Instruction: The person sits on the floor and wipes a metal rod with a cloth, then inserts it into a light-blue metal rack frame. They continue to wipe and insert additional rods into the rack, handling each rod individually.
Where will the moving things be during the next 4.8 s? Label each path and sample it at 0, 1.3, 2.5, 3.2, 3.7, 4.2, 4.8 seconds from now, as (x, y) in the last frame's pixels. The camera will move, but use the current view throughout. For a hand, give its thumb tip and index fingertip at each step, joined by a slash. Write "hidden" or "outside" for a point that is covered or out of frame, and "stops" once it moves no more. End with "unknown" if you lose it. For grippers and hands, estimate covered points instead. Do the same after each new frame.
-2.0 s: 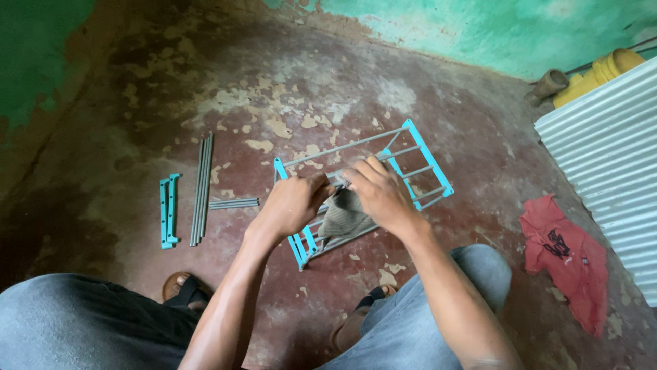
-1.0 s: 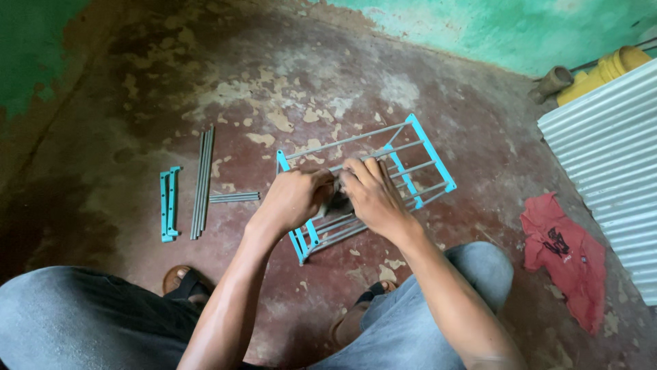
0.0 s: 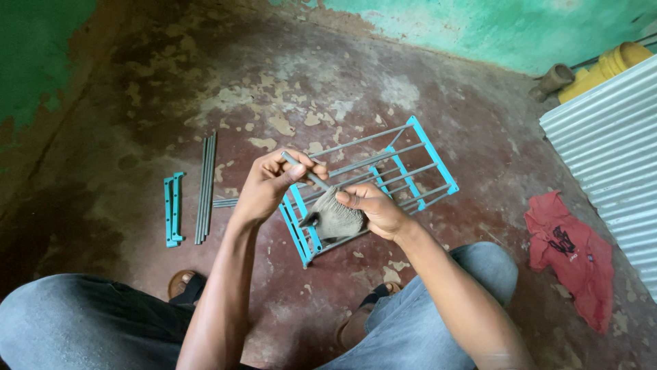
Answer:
grey cloth: (335, 216) (324, 209) (315, 219) (313, 219) (305, 225) (318, 229) (327, 219)
short grey metal rod: (308, 173) (295, 165) (303, 207) (309, 204) (309, 204) (312, 210) (317, 216)
left hand: (305, 165)/(312, 161) (277, 143)/(278, 154) (312, 160)/(326, 164) (314, 162)/(330, 164) (311, 164)/(328, 161) (315, 167)/(320, 164) (318, 164)/(329, 159)
right hand: (338, 192)/(331, 203) (331, 194)/(343, 202) (315, 213)/(311, 206) (318, 213)/(311, 207) (315, 224)/(305, 223) (318, 223)/(313, 219) (329, 200)/(324, 195)

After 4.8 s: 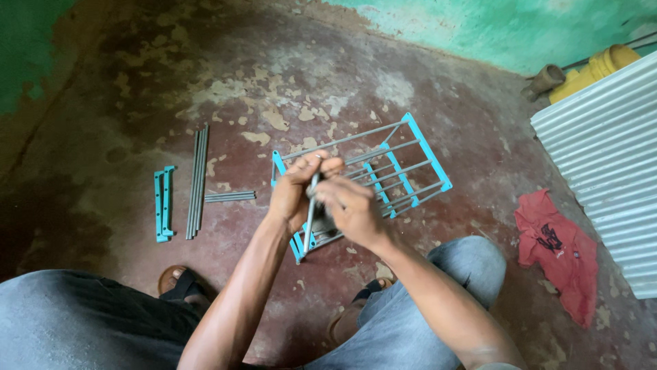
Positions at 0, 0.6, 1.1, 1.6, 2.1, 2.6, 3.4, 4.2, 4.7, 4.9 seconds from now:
grey cloth: (321, 214) (327, 216) (326, 214) (335, 214) (331, 214) (330, 224) (337, 214) stops
short grey metal rod: (311, 211) (311, 210) (312, 211) (324, 210) (318, 213) (292, 189) (327, 137) (292, 145) (294, 152) (288, 155)
left hand: (313, 158)/(324, 154) (313, 161)/(325, 164) (318, 163)/(330, 168) (322, 164)/(326, 164) (313, 160)/(332, 161) (262, 141)/(276, 140) (307, 153)/(324, 146) (291, 144)/(301, 138) (286, 152)/(300, 142) (278, 151)/(292, 141)
right hand: (323, 194)/(319, 189) (328, 191)/(323, 183) (324, 196)/(322, 186) (327, 196)/(324, 185) (321, 200)/(320, 191) (316, 217)/(320, 220) (337, 181)/(330, 190) (343, 181)/(336, 185) (342, 185)/(335, 181) (338, 192)/(331, 185)

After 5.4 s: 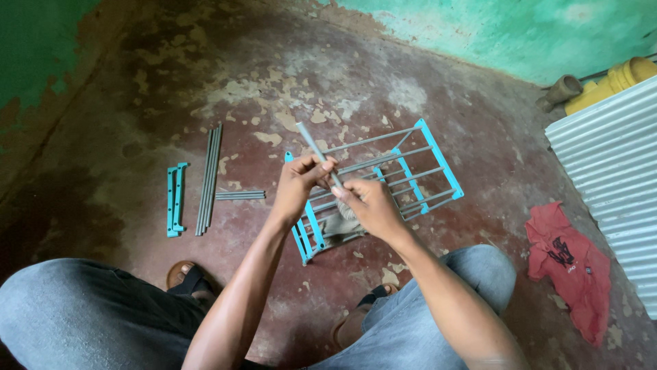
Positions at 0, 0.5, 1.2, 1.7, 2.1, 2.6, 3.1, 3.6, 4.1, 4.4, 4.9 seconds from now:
grey cloth: (345, 219) (356, 193) (340, 210) (350, 197) (350, 194) (350, 196) (347, 194) (350, 190) (372, 172) (400, 158) (367, 190)
short grey metal rod: (319, 155) (328, 145) (334, 185) (342, 173) (343, 170) (340, 174) (341, 169) (341, 169) (328, 154) (301, 146) (308, 158)
left hand: (327, 163)/(333, 166) (327, 162)/(322, 174) (333, 189)/(327, 182) (330, 184)/(329, 176) (332, 182)/(330, 174) (335, 183)/(330, 177) (336, 179)/(335, 174) (333, 183)/(336, 190) (313, 168)/(328, 179) (295, 158)/(307, 157) (310, 167)/(314, 160)
right hand: (335, 192)/(339, 198) (382, 171)/(377, 157) (360, 184)/(340, 171) (368, 168)/(359, 156) (369, 164)/(361, 154) (365, 167)/(354, 159) (362, 166)/(353, 156) (371, 165)/(361, 156) (416, 147)/(414, 126) (424, 141)/(427, 126) (388, 157)/(373, 149)

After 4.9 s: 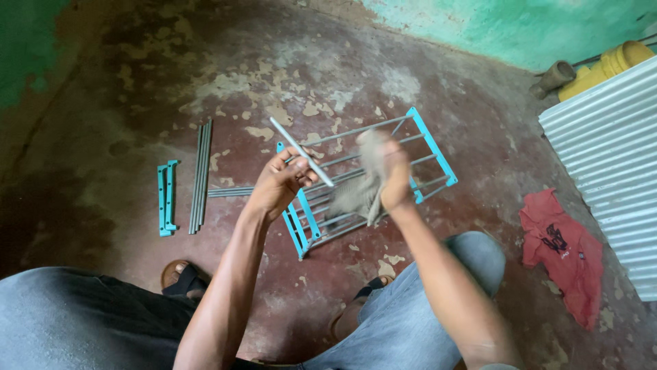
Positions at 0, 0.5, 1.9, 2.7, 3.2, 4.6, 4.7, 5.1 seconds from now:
grey cloth: (363, 183) (348, 198) (399, 175) (360, 190) (335, 209) (292, 240) (290, 240) (298, 223)
short grey metal rod: (302, 152) (311, 158) (351, 152) (335, 146) (302, 168) (240, 174) (226, 170) (237, 183)
left hand: (304, 161)/(308, 153) (302, 157)/(282, 127) (321, 178)/(320, 176) (311, 171)/(308, 164) (285, 164)/(282, 168) (230, 128)/(237, 129) (214, 139)/(214, 131) (210, 175)/(206, 171)
right hand: (384, 148)/(368, 140) (347, 178)/(343, 165) (358, 164)/(336, 162) (370, 157)/(362, 141) (331, 178)/(326, 160) (240, 204)/(244, 210) (237, 201)/(239, 208) (257, 190)/(264, 191)

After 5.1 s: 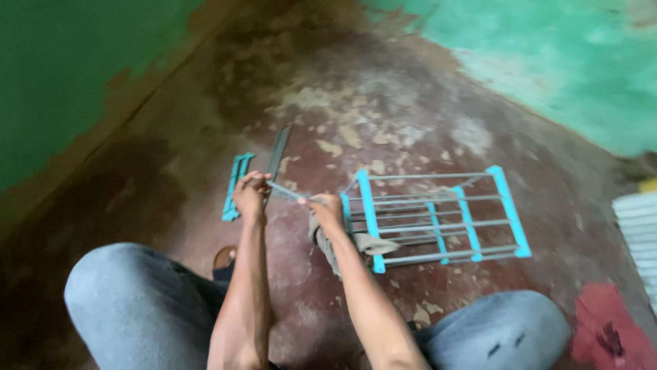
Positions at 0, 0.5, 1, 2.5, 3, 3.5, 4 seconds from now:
grey cloth: (334, 243) (293, 227) (285, 239) (298, 192) (349, 220) (443, 244) (478, 252)
short grey metal rod: (285, 191) (289, 197) (280, 204) hidden hidden (282, 217) (282, 217)
light-blue rack frame with metal rods: (431, 219) (431, 219) (431, 219) (431, 219) (431, 219) (410, 231) (399, 226)
left hand: (260, 177)/(257, 173) (268, 194)/(269, 192) (259, 202)/(257, 198) (297, 174)/(298, 174) (335, 165)/(342, 166) (398, 273)/(410, 234) (375, 256)/(386, 221)
right hand: (301, 201)/(307, 203) (308, 193)/(309, 194) (300, 199)/(307, 200) (305, 178)/(301, 175) (344, 225)/(350, 193) (462, 220)/(450, 216) (486, 226)/(490, 204)

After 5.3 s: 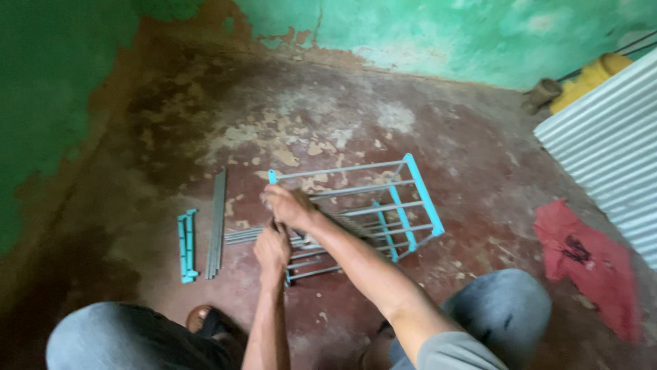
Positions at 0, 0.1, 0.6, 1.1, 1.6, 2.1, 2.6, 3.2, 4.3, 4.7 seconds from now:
grey cloth: (334, 223) (317, 204) (321, 215) (321, 240) (403, 211) (341, 185) (320, 208) (320, 205) (377, 228) (373, 229)
light-blue rack frame with metal rods: (354, 214) (356, 219) (355, 214) (358, 219) (344, 220) (351, 220) (330, 225) (335, 226) (317, 233) (305, 234)
left hand: (278, 224)/(277, 221) (278, 221)/(277, 221) (264, 220)/(276, 225) (281, 216)/(289, 227) (284, 218)/(274, 202) (324, 226)/(315, 192) (290, 230)/(292, 203) (292, 229)/(294, 201) (343, 237)/(329, 200) (360, 234)/(355, 198)
right hand: (275, 205)/(263, 198) (276, 190)/(267, 184) (268, 216)/(267, 214) (317, 270)/(309, 265) (412, 189)/(409, 179) (341, 215)/(328, 195) (306, 225)/(299, 205) (309, 221)/(299, 206) (387, 211)/(379, 195) (386, 212)/(377, 196)

